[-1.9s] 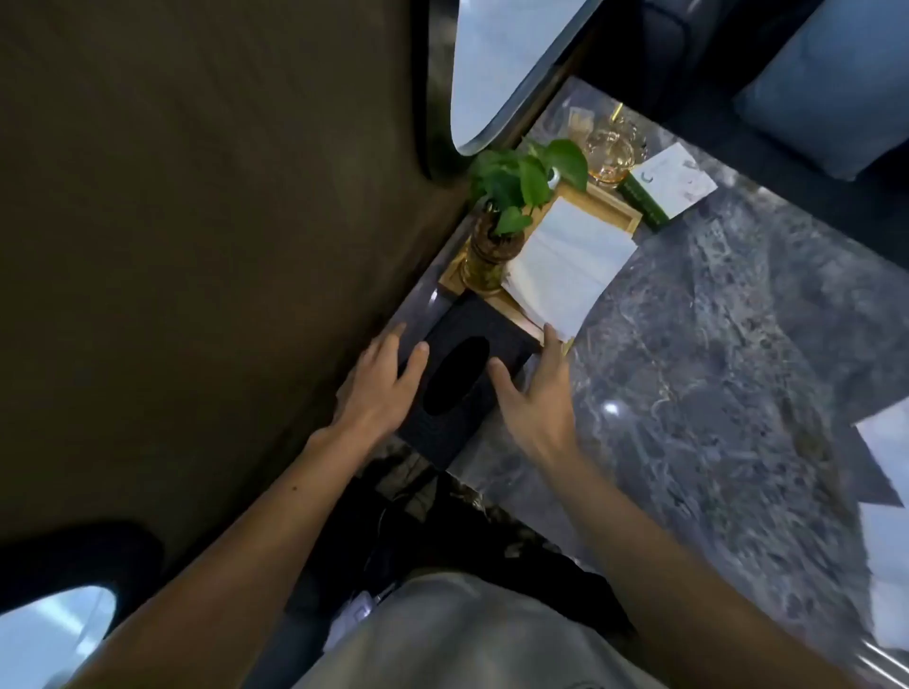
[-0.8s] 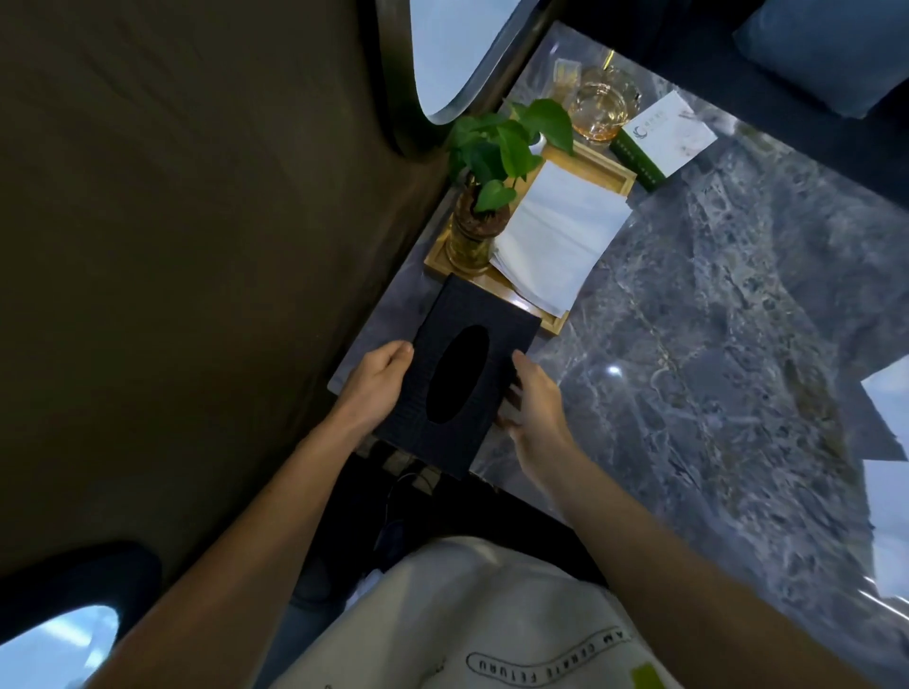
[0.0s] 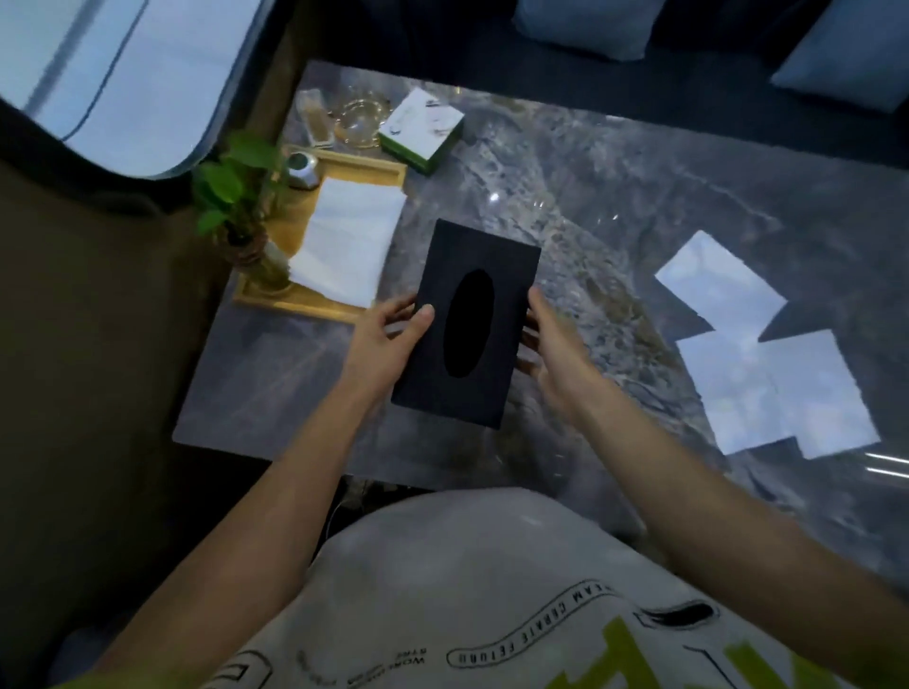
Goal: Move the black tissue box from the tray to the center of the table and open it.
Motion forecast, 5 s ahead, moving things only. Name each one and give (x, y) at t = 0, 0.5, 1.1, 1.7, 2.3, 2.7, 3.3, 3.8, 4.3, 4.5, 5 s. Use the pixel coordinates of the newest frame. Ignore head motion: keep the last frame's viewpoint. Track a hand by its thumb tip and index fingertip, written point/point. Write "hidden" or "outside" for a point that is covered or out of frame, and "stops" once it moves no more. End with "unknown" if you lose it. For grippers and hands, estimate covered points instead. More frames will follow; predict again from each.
black tissue box: (467, 324) (605, 310) (602, 283) (576, 293) (580, 297) (571, 322) (566, 325) (569, 325) (604, 328) (599, 331) (589, 332)
left hand: (439, 307)/(433, 299) (570, 299)/(570, 304) (637, 285)/(570, 266) (572, 288)/(565, 297) (550, 283)/(525, 256) (536, 275)/(558, 285) (514, 268)/(552, 289) (512, 264)/(549, 290) (514, 272)/(545, 292) (510, 278)/(535, 298) (507, 302)/(525, 315)
right hand: (539, 285)/(515, 294) (665, 318)/(639, 319) (642, 305)/(645, 287) (606, 293)/(591, 280) (584, 306)/(606, 285) (551, 331)/(602, 302) (546, 331)/(599, 302) (615, 319)/(608, 306) (695, 322)/(650, 322) (683, 336)/(658, 341) (619, 358)/(640, 312)

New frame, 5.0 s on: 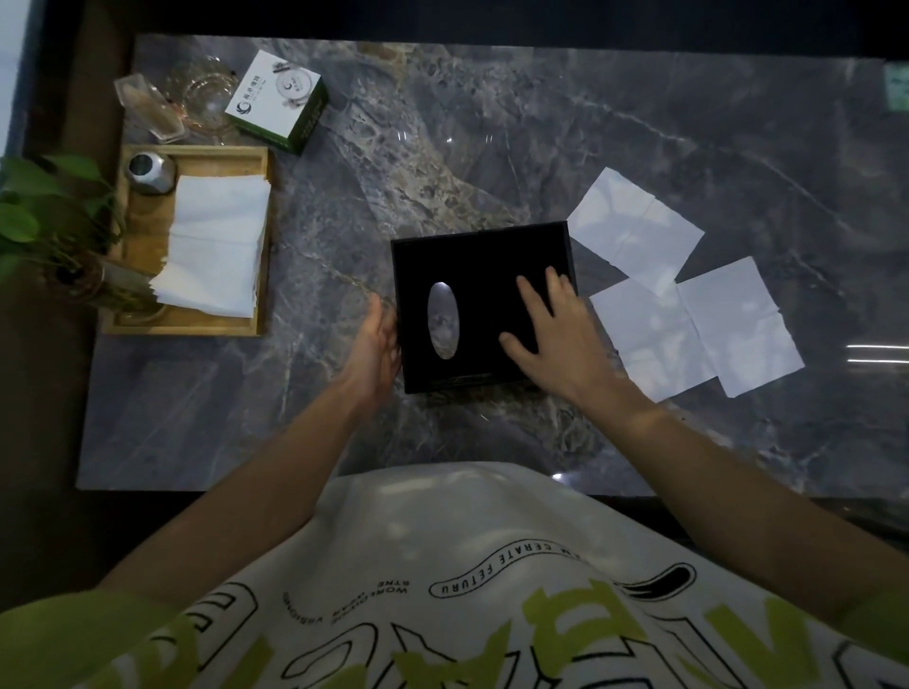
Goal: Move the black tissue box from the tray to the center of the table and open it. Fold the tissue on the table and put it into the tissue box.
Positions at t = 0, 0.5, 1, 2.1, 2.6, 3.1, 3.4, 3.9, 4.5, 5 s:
white tissue: (635, 229) (635, 229) (635, 229) (635, 229) (635, 229) (632, 228) (628, 231) (646, 233) (707, 243) (666, 278)
left hand: (379, 295)/(414, 301) (391, 303)/(431, 303) (394, 304)/(430, 304) (569, 285)/(537, 257) (653, 268)/(621, 258) (627, 248)/(603, 253) (619, 243)/(602, 249) (620, 246)/(610, 255) (684, 241)/(662, 232) (630, 282)/(614, 264)
right hand: (509, 334)/(528, 279) (498, 355)/(513, 296) (511, 354)/(525, 301) (676, 316)/(700, 273) (708, 241)/(714, 204) (663, 203)/(661, 181) (647, 202)/(647, 190) (664, 197)/(680, 199) (743, 191)/(747, 196) (708, 250)/(694, 235)

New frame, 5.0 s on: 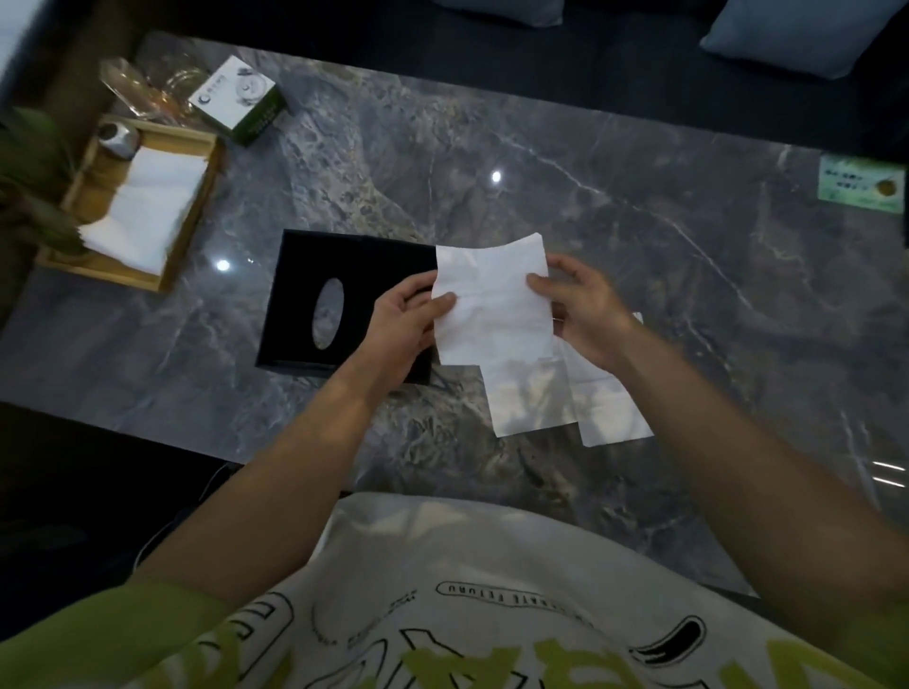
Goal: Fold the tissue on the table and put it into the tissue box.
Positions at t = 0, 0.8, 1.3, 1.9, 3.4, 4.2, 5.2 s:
white tissue: (493, 303) (334, 269) (301, 271) (293, 250) (314, 315) (361, 336) (319, 298)
left hand: (450, 297)/(448, 280) (274, 294)/(273, 271) (244, 285)/(236, 257) (230, 262)/(216, 242) (293, 304)/(293, 296) (337, 325)/(337, 321) (293, 289)/(307, 273)
right hand: (524, 281)/(522, 266) (372, 287)/(364, 263) (346, 275)/(320, 248) (333, 251)/(326, 223) (330, 304)/(338, 296) (371, 332)/(381, 320) (328, 289)/(327, 283)

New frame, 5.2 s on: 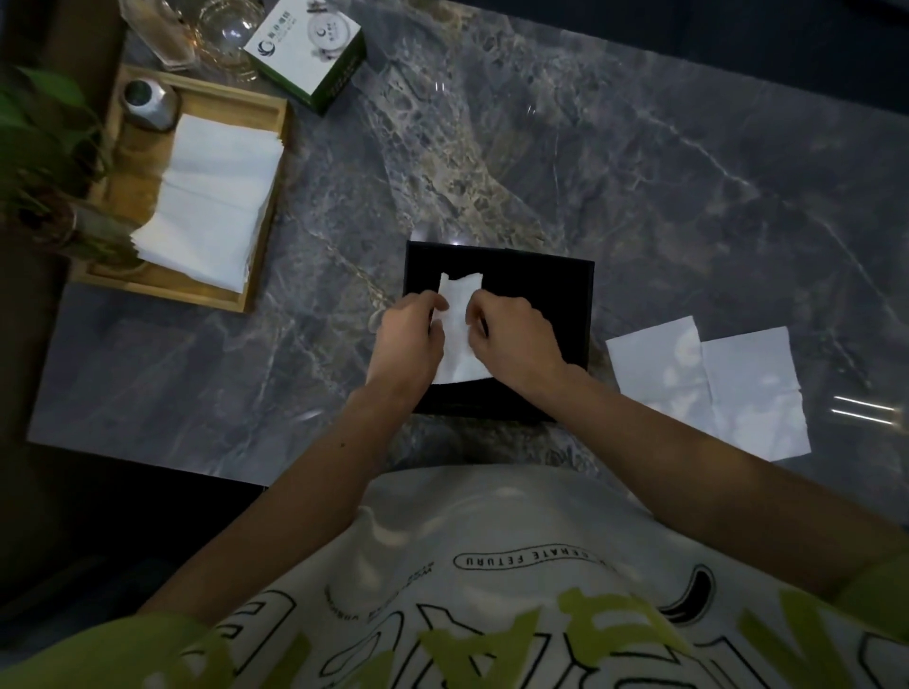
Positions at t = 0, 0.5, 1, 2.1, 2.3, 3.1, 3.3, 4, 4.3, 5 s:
white tissue: (457, 328) (460, 328) (457, 325) (456, 325) (439, 315) stops
left hand: (429, 320)/(439, 297) (434, 349)/(440, 334) (445, 349)/(437, 303) (438, 367)/(433, 318) (455, 363)/(451, 317) (646, 413)/(646, 377) (663, 411)/(656, 381) (642, 415)/(621, 392) (643, 406)/(629, 387) (644, 400)/(639, 395)
right hand: (477, 322)/(470, 313) (487, 339)/(490, 337) (486, 351)/(488, 333) (476, 361)/(478, 318) (506, 369)/(508, 314) (707, 421)/(741, 376) (726, 412)/(755, 372) (704, 390)/(697, 372) (699, 386)/(692, 371) (696, 379)/(687, 376)

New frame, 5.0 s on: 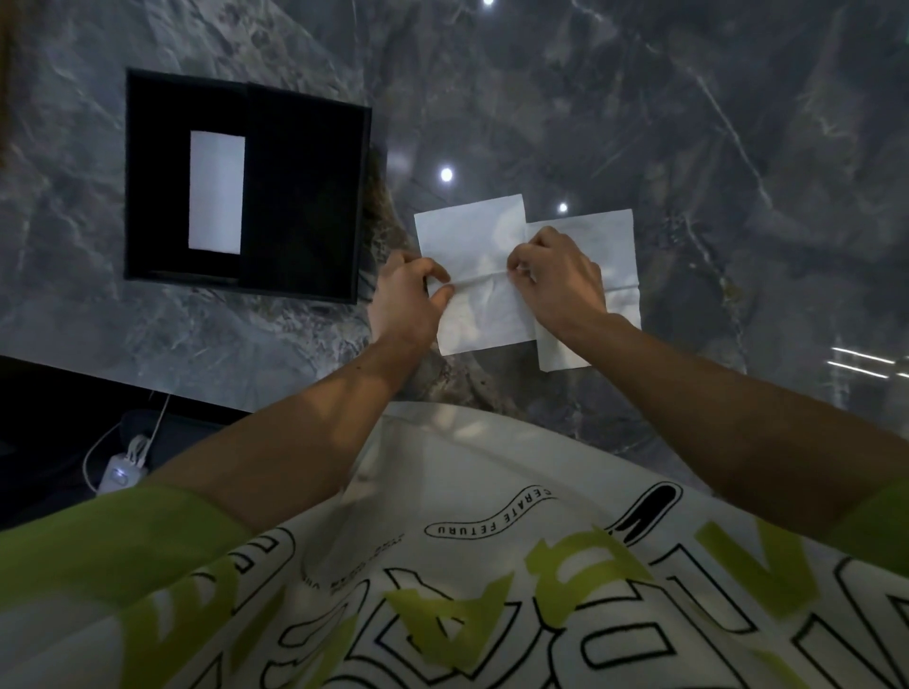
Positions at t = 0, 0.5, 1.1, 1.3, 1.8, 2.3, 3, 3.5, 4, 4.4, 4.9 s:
white tissue: (477, 274) (474, 282) (475, 303) (436, 288) (288, 249) (203, 222) (206, 189) (211, 186) (217, 185) (210, 182) (223, 178)
left hand: (451, 290)/(446, 284) (465, 300)/(450, 263) (468, 294)/(455, 303) (420, 277)/(422, 281) (246, 229)/(252, 231) (141, 205)/(144, 176) (156, 201)/(170, 173) (179, 219)/(173, 212) (191, 222)/(203, 202) (189, 226)/(199, 193) (209, 236)/(211, 206)
right hand: (517, 269)/(512, 266) (505, 278)/(506, 278) (487, 260)/(481, 252) (462, 259)/(473, 228) (304, 263)/(316, 255) (227, 227)/(231, 220) (217, 185)/(219, 160) (237, 195)/(245, 186) (235, 200)/(243, 186) (230, 200)/(232, 165) (232, 226)/(256, 201)

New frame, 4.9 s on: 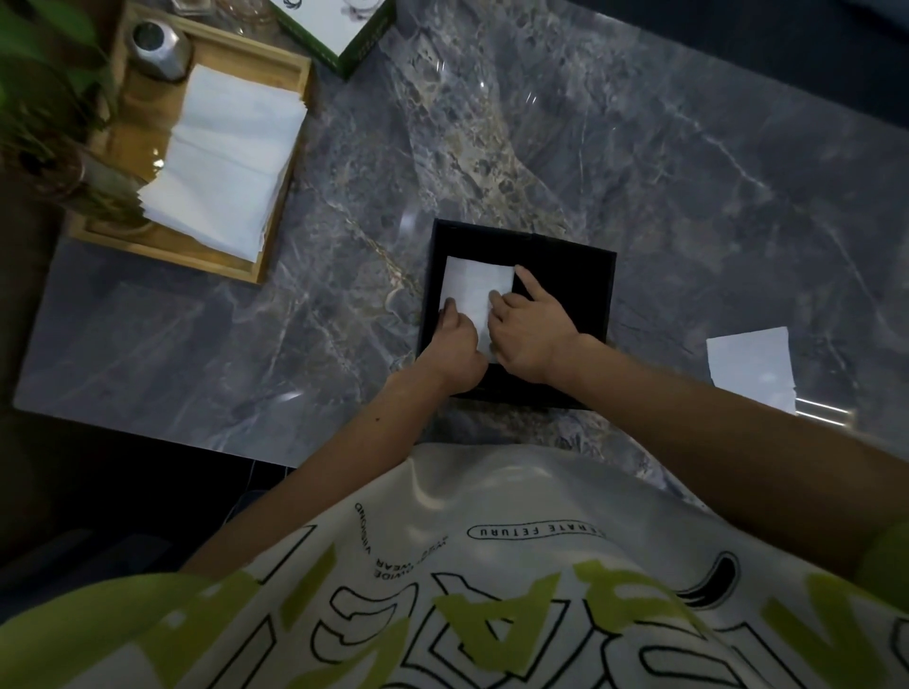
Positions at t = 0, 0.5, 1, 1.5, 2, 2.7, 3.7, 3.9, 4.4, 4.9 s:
white tissue: (753, 368) (753, 368) (753, 368) (753, 368) (753, 368) (745, 390) (731, 396) (732, 402) (718, 410) (665, 401)
left hand: (471, 350)/(454, 319) (461, 344)/(455, 325) (498, 336)/(490, 300) (630, 363)/(617, 329) (759, 396)/(740, 363) (753, 408)/(721, 378) (753, 406)/(749, 393) (763, 408)/(759, 390) (736, 415)/(740, 387) (655, 389)/(665, 363)
right hand: (493, 342)/(496, 317) (502, 329)/(499, 300) (536, 354)/(541, 306) (663, 384)/(672, 338) (800, 399)/(809, 357) (808, 400)/(811, 372) (779, 404)/(777, 383) (778, 405)/(768, 396) (771, 413)/(761, 408) (721, 402)/(716, 379)

